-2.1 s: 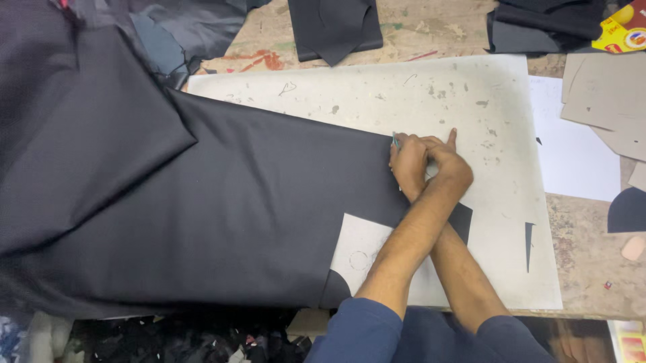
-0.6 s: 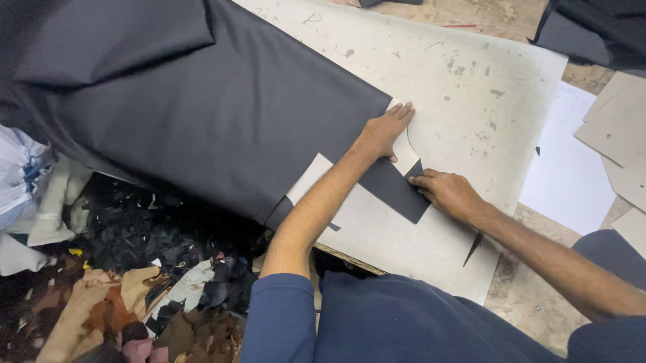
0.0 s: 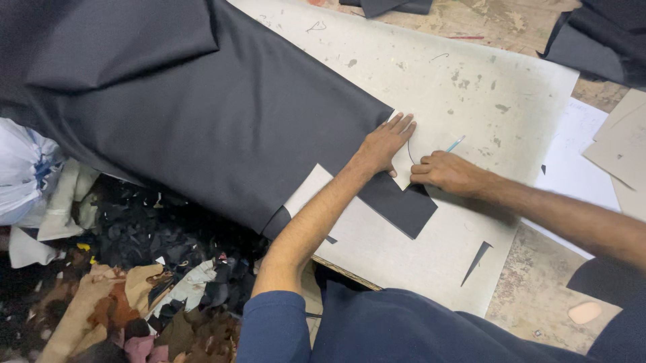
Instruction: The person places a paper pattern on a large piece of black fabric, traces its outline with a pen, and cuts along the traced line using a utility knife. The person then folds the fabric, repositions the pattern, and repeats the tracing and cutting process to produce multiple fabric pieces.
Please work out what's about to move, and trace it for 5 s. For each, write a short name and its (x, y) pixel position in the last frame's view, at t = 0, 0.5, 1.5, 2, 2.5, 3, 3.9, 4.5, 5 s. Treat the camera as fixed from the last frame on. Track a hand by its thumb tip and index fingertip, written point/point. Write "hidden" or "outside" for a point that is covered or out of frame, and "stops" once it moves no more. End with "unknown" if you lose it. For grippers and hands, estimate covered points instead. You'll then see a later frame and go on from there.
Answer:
curved paper pattern: (401, 161) (399, 164) (339, 111) (340, 111) (364, 166) (340, 146) (336, 137) (332, 130) (331, 131)
teal utility knife: (453, 146) (436, 173) (618, 12) outside (403, 170) (325, 176) (328, 164) stops
small black fabric cutout: hidden (437, 191) outside outside outside hidden hidden hidden hidden
left hand: (390, 175)/(413, 122) (383, 156)/(412, 124) (331, 120)/(333, 116) (343, 118)/(341, 112) (335, 154)/(344, 152) (333, 120)/(341, 103) (330, 113)/(338, 97) (329, 136)/(336, 98) (334, 135)/(341, 105)
right hand: (426, 179)/(418, 179) (429, 174)/(436, 167) (599, 6)/outside (638, 19)/outside (387, 175)/(396, 131) (324, 177)/(332, 162) (327, 168)/(334, 149) (329, 170)/(336, 151) (329, 170)/(336, 155)

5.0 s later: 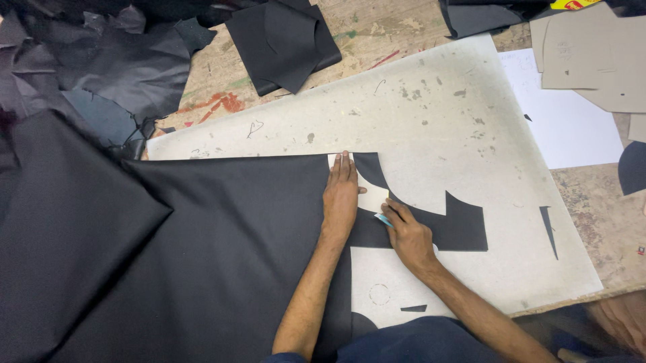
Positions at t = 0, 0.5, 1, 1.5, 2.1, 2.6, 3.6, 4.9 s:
teal utility knife: (384, 219) (384, 221) (384, 218) (391, 191) (350, 166) (386, 191) (355, 227) (357, 219)
left hand: (363, 190)/(351, 160) (366, 193)/(349, 160) (366, 194)/(353, 160) (367, 202)/(346, 158) (365, 212)/(342, 159) (369, 208)/(350, 156) (364, 172)/(364, 142) (377, 169)/(357, 169)
right hand: (386, 223)/(384, 206) (385, 223)/(384, 208) (384, 222)/(383, 206) (393, 196)/(391, 183) (351, 168)/(352, 158) (390, 193)/(380, 186) (366, 237)/(370, 228) (351, 210)/(351, 203)

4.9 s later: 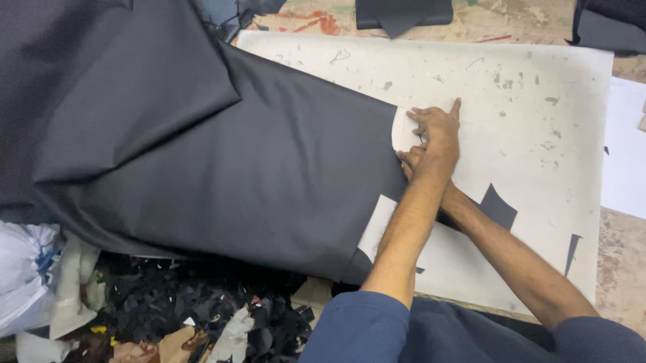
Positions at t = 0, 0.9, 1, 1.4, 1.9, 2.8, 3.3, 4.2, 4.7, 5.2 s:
curved paper pattern: (404, 133) (404, 133) (404, 133) (404, 133) (404, 133) (371, 92) (371, 88) (452, 146) outside outside
teal utility knife: (405, 164) (441, 185) (440, 185) (474, 145) (515, 108) (470, 130) stops
small black fabric cutout: hidden hidden hidden hidden (467, 133) (443, 45) outside (419, 4) stops
left hand: (436, 138)/(418, 131) (421, 158)/(435, 104) (420, 157)/(431, 105) (420, 155)/(427, 106) (420, 139)/(442, 98) (360, 117)/(355, 110) (360, 114)/(355, 106) (449, 175)/(442, 167) outside (488, 276)/(488, 255)
right hand: (400, 159)/(401, 154) (450, 199)/(437, 188) (450, 198)/(438, 189) (445, 178)/(431, 176) (475, 131)/(461, 123) (450, 23)/(462, 17) outside outside/(597, 353) outside (631, 292)/(626, 275)

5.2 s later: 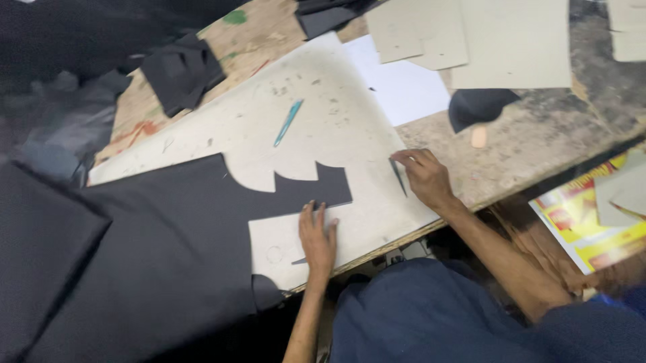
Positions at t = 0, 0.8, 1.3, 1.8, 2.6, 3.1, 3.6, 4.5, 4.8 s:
teal utility knife: (289, 122) (326, 162) (343, 107) (280, 185) (438, 213) (415, 142) (423, 145) stops
jagged black fabric offcut: hidden (301, 188) (301, 188) (310, 185) (513, 204) (588, 219) (588, 219) hidden hidden
rounded black fabric scrap: (477, 107) (477, 107) (477, 107) (477, 107) (477, 107) (477, 107) (491, 101) hidden hidden
left hand: (333, 220)/(321, 206) (269, 210)/(254, 201) (284, 208)/(252, 195) (229, 216)/(226, 205) (230, 215)/(228, 204) (328, 269)/(339, 241) (359, 180)/(341, 144) (312, 304)/(314, 296) (220, 329)/(236, 318)
right hand: (410, 165)/(394, 156) (302, 178)/(288, 182) (309, 133)/(300, 133) (249, 215)/(241, 216) (396, 236)/(395, 229) (405, 153)/(396, 136) (444, 109)/(454, 85) (389, 266)/(380, 250) (357, 300)/(349, 299)

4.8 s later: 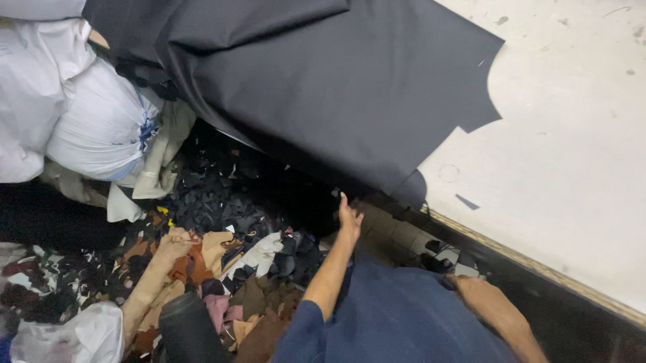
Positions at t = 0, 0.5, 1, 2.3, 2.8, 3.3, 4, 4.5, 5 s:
large black fabric sheet: (323, 71) (325, 73) (300, 72) (395, 93) outside outside (388, 77) (387, 3) outside
left hand: (340, 184)/(347, 187) (317, 189)/(319, 185) (291, 201)/(296, 206) (262, 63)/(264, 69) outside unknown
right hand: (462, 286)/(450, 275) (351, 265)/(353, 248) (330, 206)/(327, 204) outside outside outside (581, 221)/(585, 235) outside outside

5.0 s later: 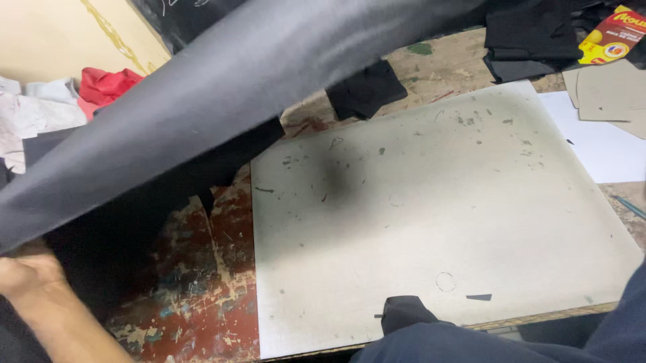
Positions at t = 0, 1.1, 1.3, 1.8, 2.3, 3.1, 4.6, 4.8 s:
large black fabric sheet: (242, 86) (319, 201) (363, 176) (363, 176) (363, 176) (358, 190) (340, 182) (343, 182)
black fabric scrap with thin tail: (408, 314) (408, 314) (408, 314) (408, 314) (408, 314) (517, 339) hidden hidden
left hand: outside/(4, 199) (298, 280)/(281, 274) (421, 261)/(414, 227) (360, 189)/(329, 169) (324, 155)/(301, 137) (292, 120)/(275, 110) (165, 143)/(153, 137) (256, 118)/(248, 103)
right hand: (537, 6)/(540, 17) (516, 260)/(527, 239) (432, 346)/(415, 320) outside (442, 332)/(440, 304) outside/(554, 352) (442, 197)/(458, 174) (443, 195)/(458, 174)

